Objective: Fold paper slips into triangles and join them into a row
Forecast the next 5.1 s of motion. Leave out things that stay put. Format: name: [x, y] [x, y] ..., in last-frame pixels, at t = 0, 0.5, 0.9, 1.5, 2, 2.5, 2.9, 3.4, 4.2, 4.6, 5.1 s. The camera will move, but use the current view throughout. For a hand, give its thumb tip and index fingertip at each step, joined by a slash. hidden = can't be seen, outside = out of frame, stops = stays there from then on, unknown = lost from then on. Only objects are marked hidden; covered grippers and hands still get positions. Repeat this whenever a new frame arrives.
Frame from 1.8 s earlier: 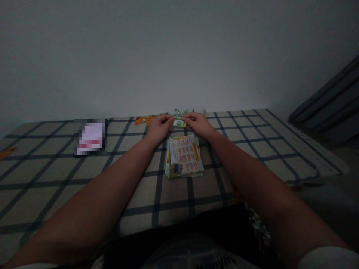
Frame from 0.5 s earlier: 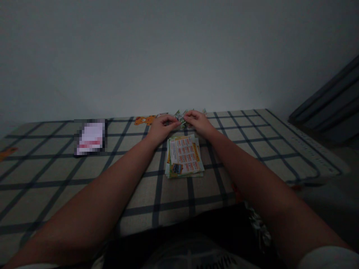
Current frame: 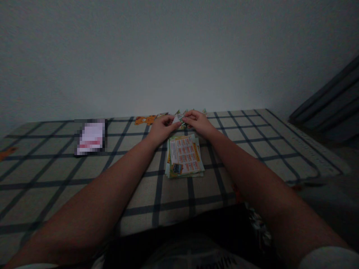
left hand: [181, 124]/[178, 125] [179, 124]/[176, 125] [180, 122]/[179, 124] [180, 122]/[179, 123] [179, 121]/[179, 120] [180, 123]/[179, 123] [180, 122]/[180, 122] [180, 123]/[179, 122] [179, 122]/[177, 125] [178, 122]/[175, 124] [175, 117]/[174, 123]

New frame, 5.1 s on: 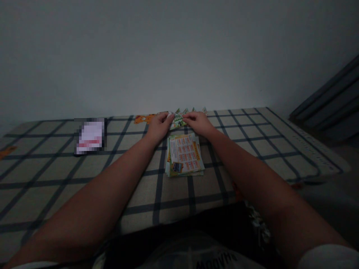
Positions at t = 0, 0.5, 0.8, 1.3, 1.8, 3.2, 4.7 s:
left hand: [174, 116]/[174, 122] [177, 119]/[176, 120] [173, 116]/[172, 115] [174, 119]/[174, 116] [177, 121]/[173, 109] [181, 121]/[181, 118] [180, 123]/[178, 112]
right hand: [183, 120]/[180, 119] [183, 119]/[182, 115] [182, 123]/[181, 119] [182, 120]/[180, 122] [183, 122]/[185, 123] [184, 115]/[187, 116] [181, 121]/[181, 118]

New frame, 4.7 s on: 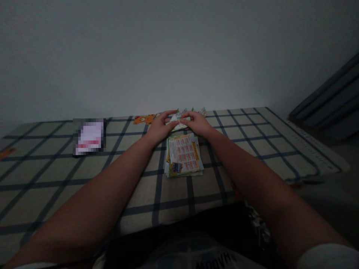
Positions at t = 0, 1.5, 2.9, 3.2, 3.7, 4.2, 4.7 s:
left hand: [179, 124]/[177, 112] [180, 125]/[180, 119] [177, 122]/[173, 110] [172, 119]/[173, 108] [177, 122]/[177, 116] [175, 116]/[173, 117] [174, 119]/[172, 117]
right hand: [180, 121]/[181, 119] [181, 119]/[182, 114] [189, 110]/[190, 110] [189, 113]/[189, 111] [188, 115]/[187, 113] [180, 112]/[183, 117] [182, 119]/[179, 114]

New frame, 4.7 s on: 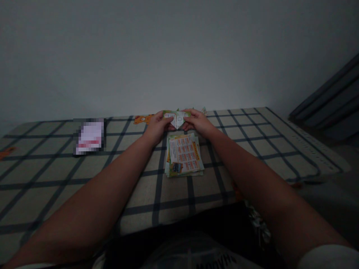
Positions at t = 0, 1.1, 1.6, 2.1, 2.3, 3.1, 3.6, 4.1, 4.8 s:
left hand: [174, 119]/[172, 117] [175, 117]/[169, 106] [177, 117]/[177, 120] [177, 117]/[177, 120] [177, 117]/[176, 119] [177, 118]/[175, 126] [173, 114]/[174, 124] [178, 119]/[173, 125] [179, 120]/[176, 121]
right hand: [182, 119]/[180, 113] [183, 117]/[179, 108] [182, 119]/[178, 109] [181, 117]/[181, 120] [181, 118]/[181, 121] stops

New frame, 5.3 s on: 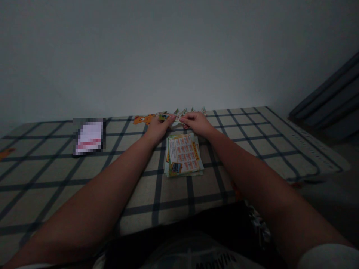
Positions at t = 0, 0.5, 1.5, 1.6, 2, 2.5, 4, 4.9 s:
left hand: [176, 117]/[175, 121] [168, 109]/[174, 117] [174, 115]/[172, 119] unknown

